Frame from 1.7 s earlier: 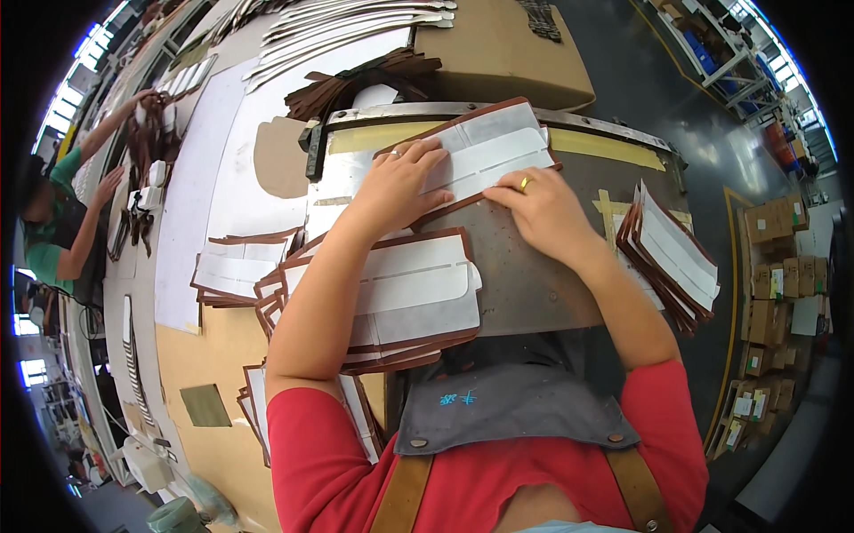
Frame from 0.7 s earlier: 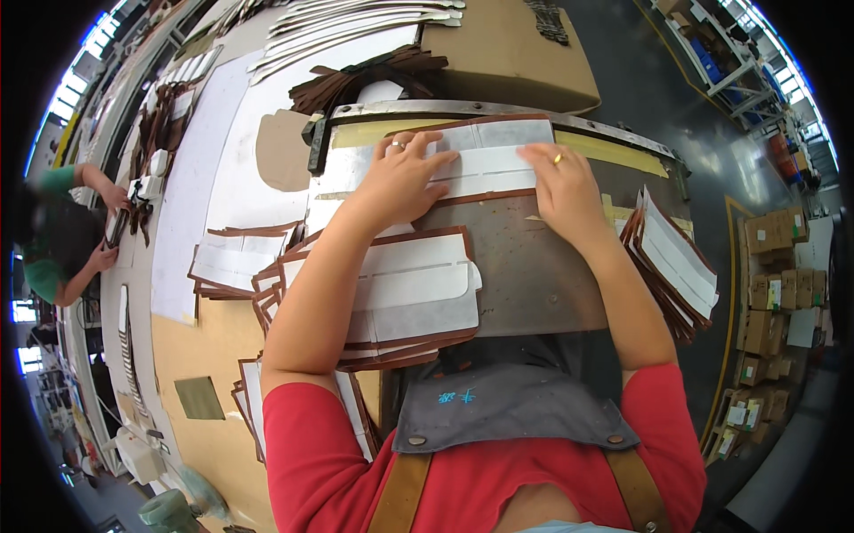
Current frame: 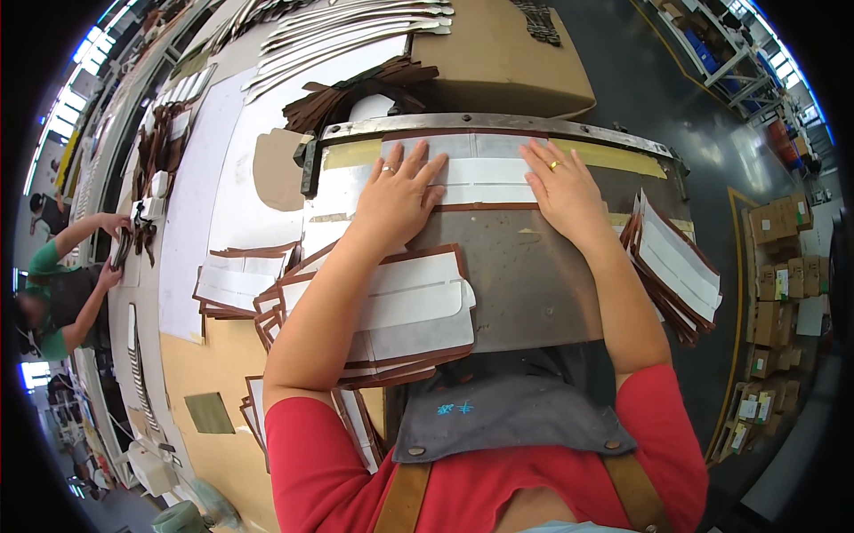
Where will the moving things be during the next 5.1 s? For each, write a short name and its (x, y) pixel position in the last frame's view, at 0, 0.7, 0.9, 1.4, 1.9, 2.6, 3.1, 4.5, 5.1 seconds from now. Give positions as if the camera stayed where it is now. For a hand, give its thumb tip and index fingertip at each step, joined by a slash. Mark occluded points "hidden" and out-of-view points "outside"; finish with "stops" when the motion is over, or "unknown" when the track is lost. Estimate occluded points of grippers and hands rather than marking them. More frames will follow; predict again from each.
brown leather panel with white backing: (467, 171) (469, 177) (466, 177) (471, 188) (463, 184) (462, 179) (472, 178) (479, 254) (491, 272)
left hand: (438, 188)/(440, 155) (431, 189)/(437, 161) (432, 189)/(439, 162) (430, 198)/(427, 168) (438, 196)/(415, 161) (411, 175)/(399, 147) (407, 174)/(426, 145) (434, 201)/(455, 199) (504, 358)/(517, 334)
right hand: (530, 176)/(526, 149) (526, 177)/(521, 158) (524, 175)/(517, 154) (427, 152)/(415, 139) (437, 158)/(417, 143) (467, 152)/(447, 140) (514, 151)/(495, 131) (557, 274)/(556, 264) (591, 285)/(585, 273)

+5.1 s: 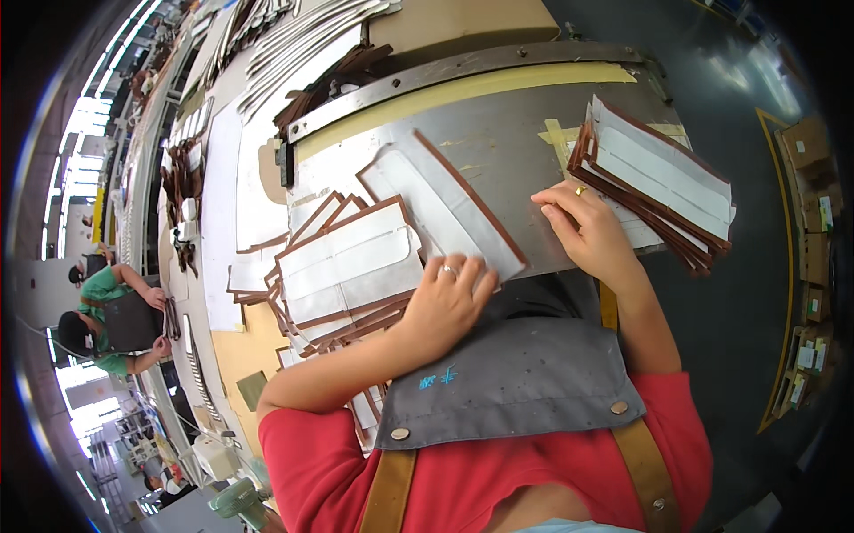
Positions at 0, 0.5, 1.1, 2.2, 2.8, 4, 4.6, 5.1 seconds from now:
brown leather panel with white backing: (443, 213) (419, 185) (412, 178) (668, 184) (649, 164) stops
brown leather panel with white backing: (350, 263) (350, 263) (350, 263) (350, 263) (350, 263) (411, 129) stops
left hand: (477, 298)/(480, 271) (290, 209)/(271, 188) (318, 232)/(297, 216) (454, 282)/(469, 262) (452, 287)/(462, 268) (382, 146)/(377, 122) stops
right hand: (551, 209)/(543, 197) (532, 159)/(513, 140) (530, 157)/(550, 113) (671, 153)/(666, 136) (631, 101)/(629, 85) (475, 104)/(469, 88) (478, 117)/(471, 97) (481, 119)/(472, 99)

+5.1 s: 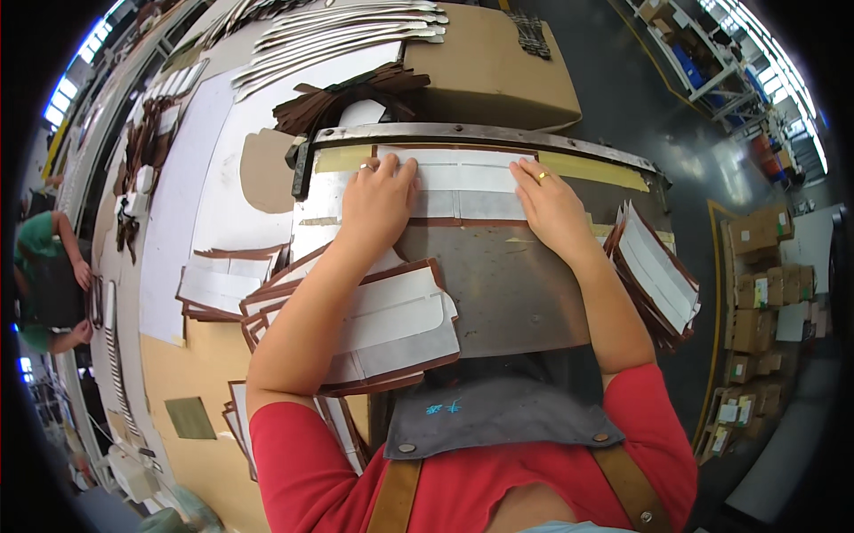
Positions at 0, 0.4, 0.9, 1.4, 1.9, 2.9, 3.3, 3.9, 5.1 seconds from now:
brown leather panel with white backing: (456, 185) (449, 188) (460, 198) (459, 211) (465, 134) (458, 180) (458, 185) (453, 189) (459, 183)
left hand: (411, 185)/(412, 159) (402, 175)/(385, 143) (404, 166)/(383, 135) (420, 164)/(413, 124) (404, 155)/(395, 119) (425, 198)/(426, 167) (423, 203)/(427, 172) (414, 198)/(402, 164) (414, 186)/(408, 168)
right hand: (523, 192)/(519, 169) (433, 161)/(425, 140) (467, 170)/(475, 158) (432, 141)/(435, 141) (546, 150)/(537, 173) (502, 184)/(498, 160) (501, 190)/(496, 168) (419, 161)/(407, 144) (498, 223)/(497, 208)

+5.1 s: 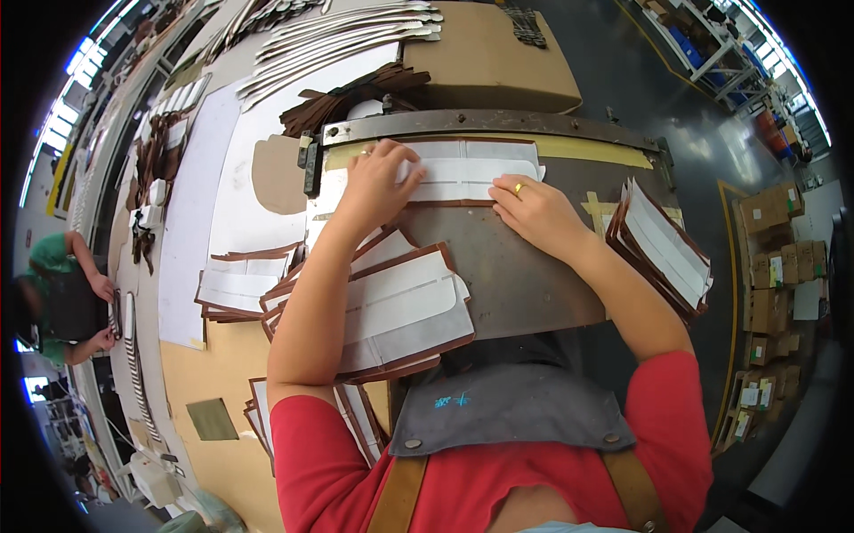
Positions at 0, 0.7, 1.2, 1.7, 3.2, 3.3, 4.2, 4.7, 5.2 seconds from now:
brown leather panel with white backing: (462, 172) (543, 203) (679, 164) (665, 236) stops
brown leather panel with white backing: (387, 313) (387, 313) (387, 313) (387, 313) (456, 169) (457, 171) (460, 173) (452, 179) (457, 188)
left hand: (419, 177)/(412, 161) (486, 178)/(478, 177) (455, 163)/(453, 78) (351, 266)/(344, 228) (417, 179)/(404, 149) (418, 179)/(405, 148) (418, 179)/(410, 154) (402, 170)/(385, 139) (397, 157)/(383, 131)
right hand: (502, 206)/(500, 192) (572, 166)/(567, 164) (703, 210)/(706, 203) (546, 250)/(542, 236) (515, 157)/(513, 141) (515, 163)/(513, 143) (521, 172)/(516, 152) (422, 152)/(411, 136) (473, 159)/(480, 149)

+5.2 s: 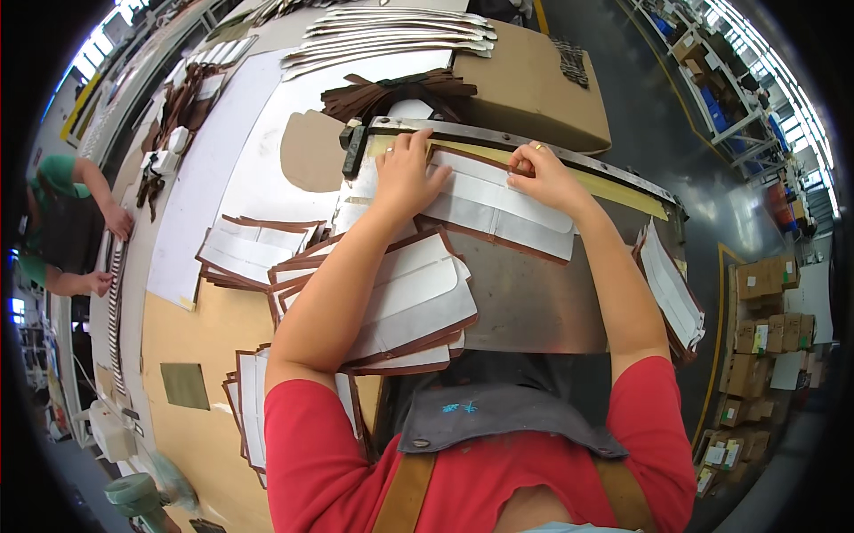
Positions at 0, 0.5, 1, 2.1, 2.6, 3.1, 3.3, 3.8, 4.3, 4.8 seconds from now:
brown leather panel with white backing: (491, 203) (504, 217) (500, 204) (504, 170) (499, 187) stops
left hand: (439, 159)/(431, 131) (458, 154)/(455, 133) (428, 130)/(427, 122) (469, 188)/(472, 164) (462, 193)/(465, 163) (461, 189)/(461, 157) (465, 189)/(464, 156) (467, 192)/(464, 164) (463, 194)/(456, 165) (458, 176)/(441, 146)
right hand: (510, 179)/(517, 171) (469, 150)/(471, 151) (530, 170)/(529, 169) (548, 193)/(547, 178) (541, 199)/(538, 178) (542, 197)/(540, 175) (544, 196)/(542, 173) (543, 200)/(541, 178) (470, 159)/(463, 146) (505, 166)/(499, 161)

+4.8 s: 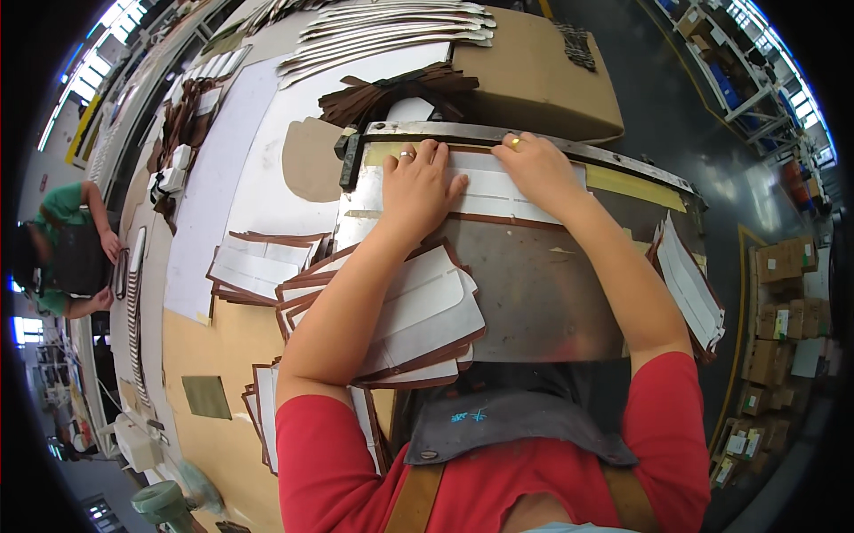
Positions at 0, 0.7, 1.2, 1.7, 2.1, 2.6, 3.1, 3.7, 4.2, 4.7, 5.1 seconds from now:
brown leather panel with white backing: (504, 185) (512, 184) (684, 275) (691, 282) stops
brown leather panel with white backing: (411, 313) (411, 313) (411, 313) (382, 316) (486, 182) (497, 184) (499, 186) (497, 193) (493, 194) (547, 153) (502, 190)
left hand: (462, 177)/(441, 147) (443, 163)/(426, 140) (465, 156)/(450, 129) (452, 390)/(453, 369) (458, 324)/(458, 303) (457, 185)/(451, 155) (459, 186)/(455, 156) (450, 176)/(444, 150) (446, 177)/(435, 150) (464, 163)/(465, 136) (472, 197)/(481, 173)
right hand: (510, 163)/(504, 159) (607, 183)/(612, 190) (733, 309)/(732, 314) (445, 234)/(441, 216) (567, 155)/(564, 145) (559, 183)/(559, 166) (559, 191)/(560, 174) (559, 189)/(558, 173) (478, 168)/(476, 153) (571, 153)/(567, 156) (545, 194)/(546, 186)

